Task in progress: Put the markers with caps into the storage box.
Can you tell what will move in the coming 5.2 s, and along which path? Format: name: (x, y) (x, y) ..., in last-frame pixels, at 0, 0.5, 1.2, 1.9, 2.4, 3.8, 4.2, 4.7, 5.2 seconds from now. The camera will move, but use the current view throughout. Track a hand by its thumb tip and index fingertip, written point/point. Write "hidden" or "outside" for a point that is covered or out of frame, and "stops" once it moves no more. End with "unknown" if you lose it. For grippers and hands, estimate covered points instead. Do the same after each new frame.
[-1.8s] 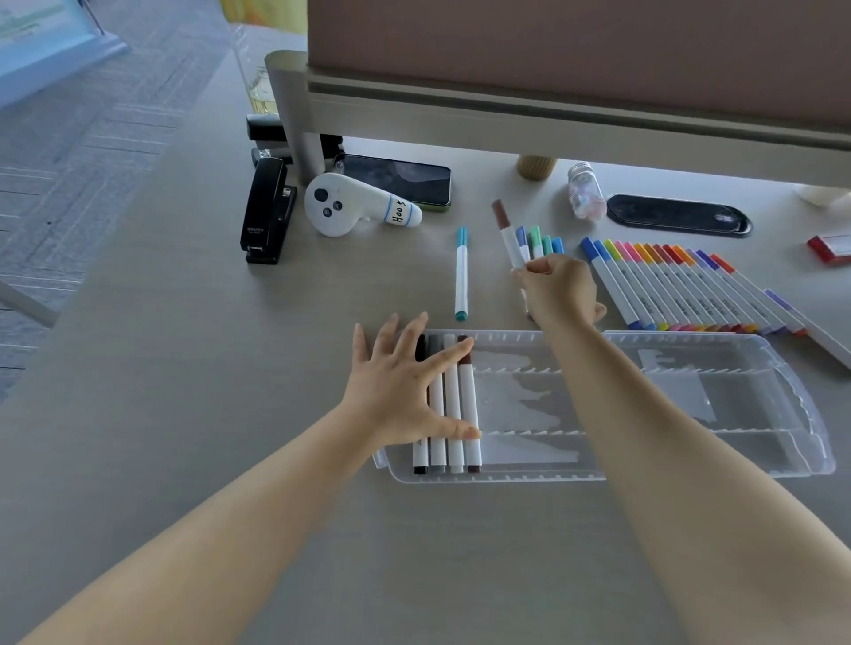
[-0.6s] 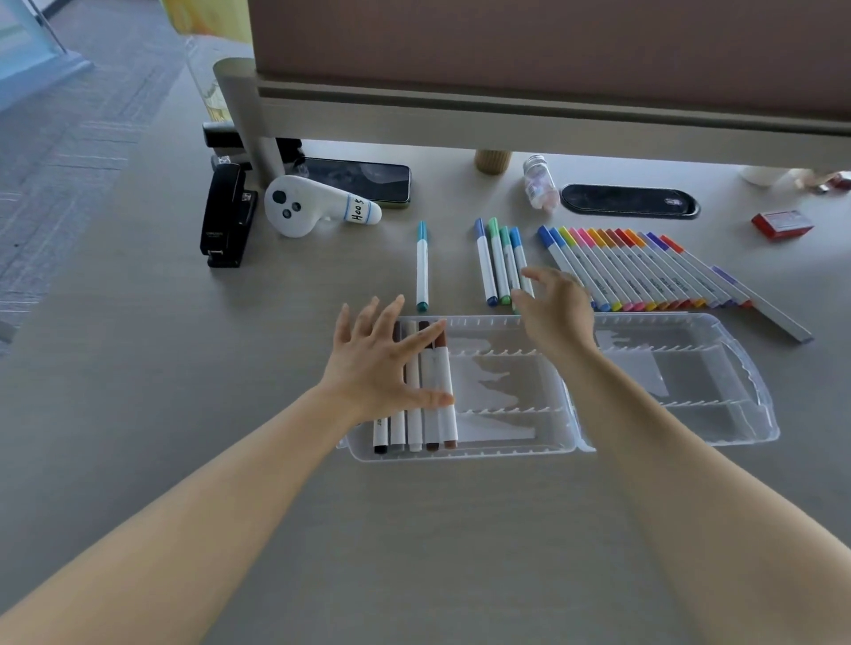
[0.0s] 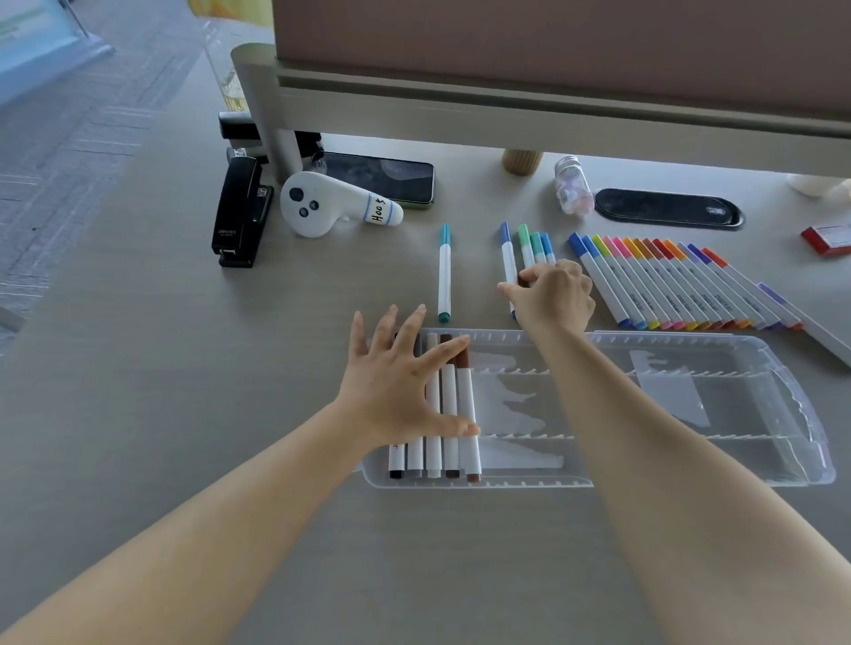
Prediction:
navy-capped marker: (509, 266) (521, 252) (489, 398) (482, 413) stops
royal blue-capped marker: (600, 281) (600, 281) (600, 281) (600, 281) (583, 262) (502, 411) stops
bright blue-capped marker: (548, 249) (548, 249) (548, 249) (548, 249) (548, 249) (548, 249) (548, 249) (554, 280) (577, 309)
left hand: (475, 418)/(469, 324) (476, 424)/(468, 322) (456, 394)/(433, 312) (496, 418)/(487, 324) (508, 425)/(491, 323) (483, 424)/(445, 321) (512, 432)/(499, 331) stops
right hand: (504, 274)/(525, 274) (536, 264)/(545, 271) (491, 405)/(490, 425) (573, 311)/(583, 289) (572, 277)/(569, 273) (483, 389)/(502, 397) (556, 286)/(573, 282) (540, 276)/(561, 298) (554, 303)/(544, 305)

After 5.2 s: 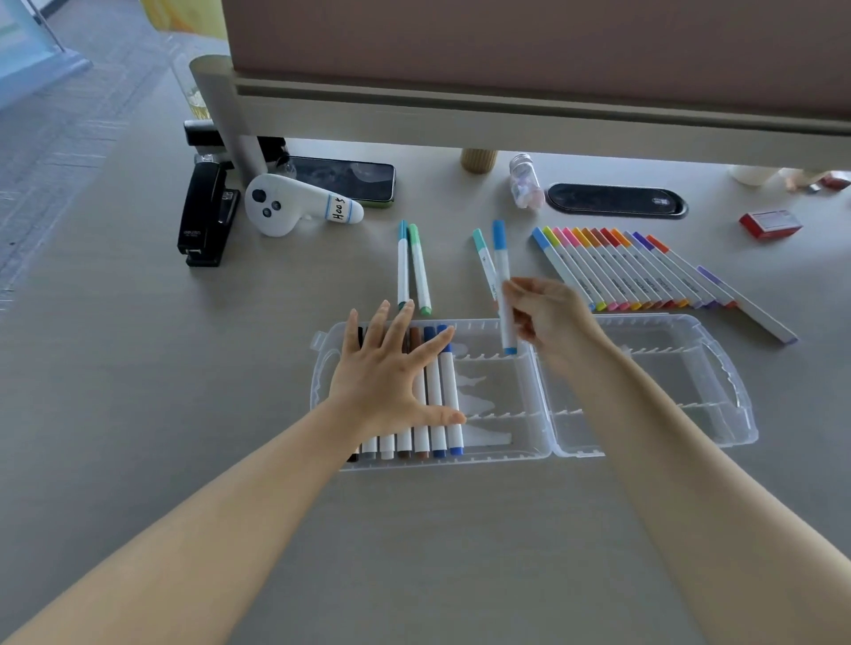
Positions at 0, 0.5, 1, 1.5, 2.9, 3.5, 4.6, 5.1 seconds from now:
bright blue-capped marker: (504, 287) (464, 392) stops
light blue-capped marker: (561, 265) (561, 265) (561, 265) (554, 257) (478, 390) (405, 395) stops
mint green-capped marker: (487, 265) (487, 265) (487, 265) (487, 265) (487, 265) (487, 265) (484, 263) (450, 387)
left hand: (462, 406)/(452, 315) (447, 416)/(417, 322) (476, 407)/(464, 322) (480, 413)/(465, 320) (437, 419)/(412, 320) (497, 415)/(472, 323) (429, 411)/(410, 315) (404, 413)/(379, 315)
right hand: (498, 288)/(492, 291) (450, 378)/(462, 394) (529, 304)/(551, 278) (534, 273)/(562, 262) (464, 378)/(485, 393) (498, 297)/(512, 273) (474, 272)/(478, 256) (433, 373)/(451, 382)

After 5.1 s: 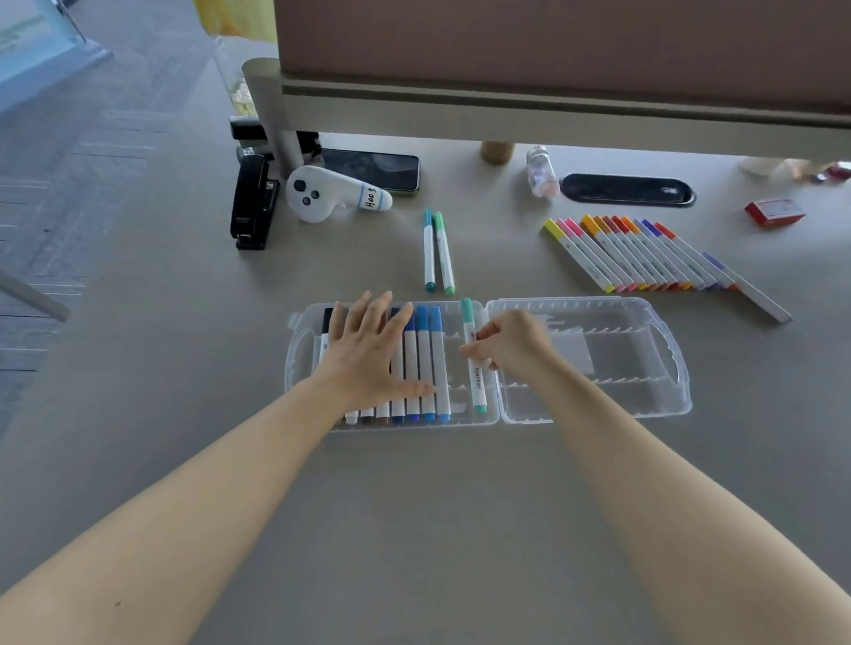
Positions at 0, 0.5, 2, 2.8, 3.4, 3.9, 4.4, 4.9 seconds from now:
teal-capped marker: (428, 250) (428, 250) (466, 250) (443, 360) stops
light green-capped marker: (443, 253) (443, 253) (443, 253) (443, 253) (449, 246) (490, 260) (489, 355) (516, 355)
left hand: (433, 379)/(410, 293) (439, 377)/(421, 298) (462, 379)/(448, 297) (421, 360)/(405, 297) (454, 375)/(442, 297) (457, 375)/(442, 297) (460, 356)/(438, 286) (502, 374)/(494, 304)
right hand: (458, 345)/(473, 354) (474, 325)/(492, 334) (465, 258)/(457, 259) (452, 327)/(467, 339) (438, 253)/(462, 252) (489, 259)/(484, 260) (475, 355)/(495, 363) (559, 308)/(561, 298)

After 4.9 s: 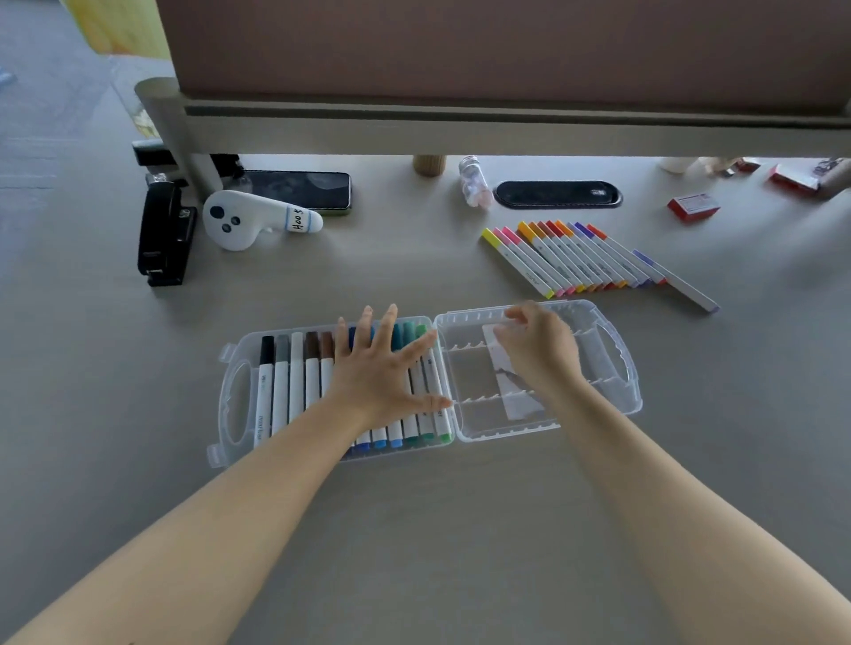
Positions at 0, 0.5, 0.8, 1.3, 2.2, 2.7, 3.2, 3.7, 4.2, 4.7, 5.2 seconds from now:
red-capped marker: (572, 255) (572, 255) (572, 255) (567, 244) (509, 357) (508, 364) stops
red-orange-capped marker: (626, 254) (626, 254) (626, 254) (626, 254) (626, 254) (626, 254) (626, 254) (626, 254) (611, 242) (598, 245) (606, 234)
left hand: (449, 394)/(436, 321) (555, 379)/(541, 304) (571, 371)/(541, 301) (561, 374)/(541, 303) (497, 396)/(457, 314) (481, 377)/(457, 313) (487, 381)/(464, 302) (497, 384)/(475, 304) (534, 368)/(497, 328) (530, 369)/(492, 331) (537, 382)/(513, 305)
right hand: (500, 320)/(503, 309) (587, 262)/(589, 252) (568, 255)/(576, 250) (560, 252)/(572, 266) (493, 342)/(522, 371) (488, 346)/(505, 368) (534, 271)/(540, 257) (564, 256)/(565, 249) (612, 243)/(618, 236) (594, 254)/(610, 242) (601, 224)/(605, 212)

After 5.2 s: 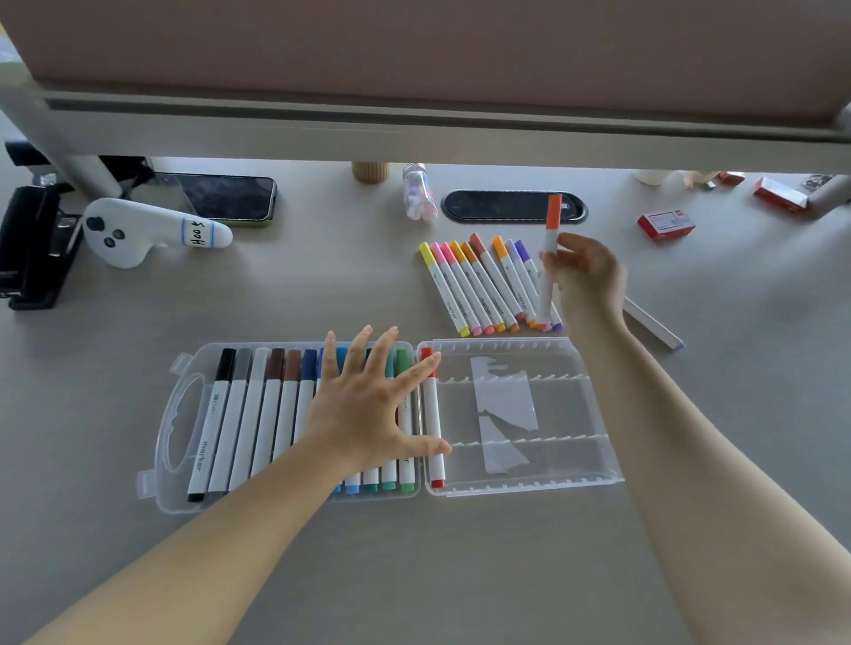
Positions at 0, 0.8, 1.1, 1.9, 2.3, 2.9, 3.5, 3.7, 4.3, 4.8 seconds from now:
red-orange-capped marker: (549, 262) (431, 427) (418, 423) stops
dusty red-capped marker: (497, 277) (497, 277) (497, 277) (497, 261) (492, 261) (467, 363) (432, 416) stops
ochre-capped marker: (489, 286) (489, 286) (489, 286) (489, 286) (489, 286) (489, 286) (489, 286) (489, 286) (479, 276) (489, 247)
left hand: (447, 446)/(441, 341) (419, 426)/(399, 347) (448, 422)/(436, 339) (459, 435)/(440, 341) (449, 435)/(439, 340) (445, 426)/(407, 323) (404, 420)/(377, 346) (434, 413)/(418, 337) (444, 427)/(433, 329) (444, 423)/(432, 334)
right hand: (547, 249)/(554, 233) (424, 399)/(439, 400) (495, 326)/(501, 318) (505, 273)/(511, 269) (517, 276)/(518, 285) (465, 382)/(462, 381) (420, 412)/(446, 432) (478, 345)/(483, 349) (491, 284)/(497, 281) (496, 267)/(489, 270)

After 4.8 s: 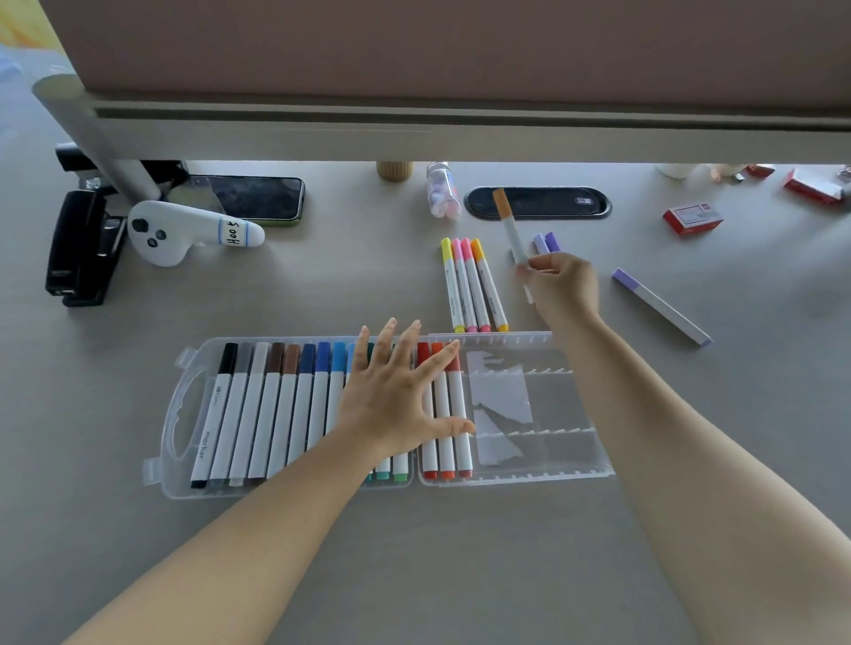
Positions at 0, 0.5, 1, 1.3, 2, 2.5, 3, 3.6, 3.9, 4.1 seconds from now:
clear plastic storage box: (414, 410) (414, 410) (414, 410) (414, 410) (412, 412) (327, 435) (281, 431) (291, 423) stops
ochre-capped marker: (513, 243) (478, 371) (381, 416) stops
orange-capped marker: (541, 276) (541, 276) (541, 276) (541, 276) (531, 261) (434, 401) (361, 422) (377, 417) stops
golden yellow-capped marker: (489, 285) (489, 285) (489, 285) (489, 285) (489, 285) (489, 285) (489, 285) (489, 285) (481, 267) (479, 268)
left hand: (471, 416)/(458, 329) (464, 427)/(427, 325) (476, 410)/(450, 335) (492, 422)/(476, 332) (485, 429)/(473, 340) (407, 464)/(392, 344) (321, 450)/(311, 341) (393, 426)/(385, 333) (382, 431)/(387, 332) (383, 430)/(386, 334)
right hand: (521, 263)/(513, 267) (467, 392)/(477, 404) (488, 381)/(501, 400) (536, 310)/(548, 285) (540, 274)/(536, 273) (426, 393)/(437, 408) (358, 409)/(374, 440) (456, 295)/(478, 274) (470, 281)/(501, 268) (472, 281)/(494, 273)

